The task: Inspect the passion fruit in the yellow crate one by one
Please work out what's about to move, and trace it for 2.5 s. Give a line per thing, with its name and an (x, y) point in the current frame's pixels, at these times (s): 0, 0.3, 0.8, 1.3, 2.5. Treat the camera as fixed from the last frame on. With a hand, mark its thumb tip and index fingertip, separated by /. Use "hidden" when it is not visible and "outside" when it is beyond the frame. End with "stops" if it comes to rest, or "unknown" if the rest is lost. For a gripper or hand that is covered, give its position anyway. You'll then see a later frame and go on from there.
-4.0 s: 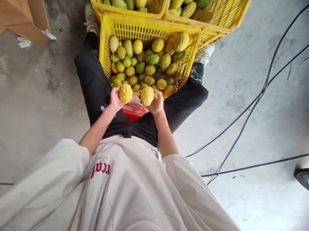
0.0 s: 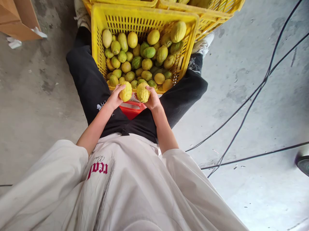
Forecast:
right hand: (143, 83)/(141, 86) (145, 82)/(140, 86) (145, 83)/(141, 85) (141, 84)/(142, 87) (152, 80)/(145, 83)

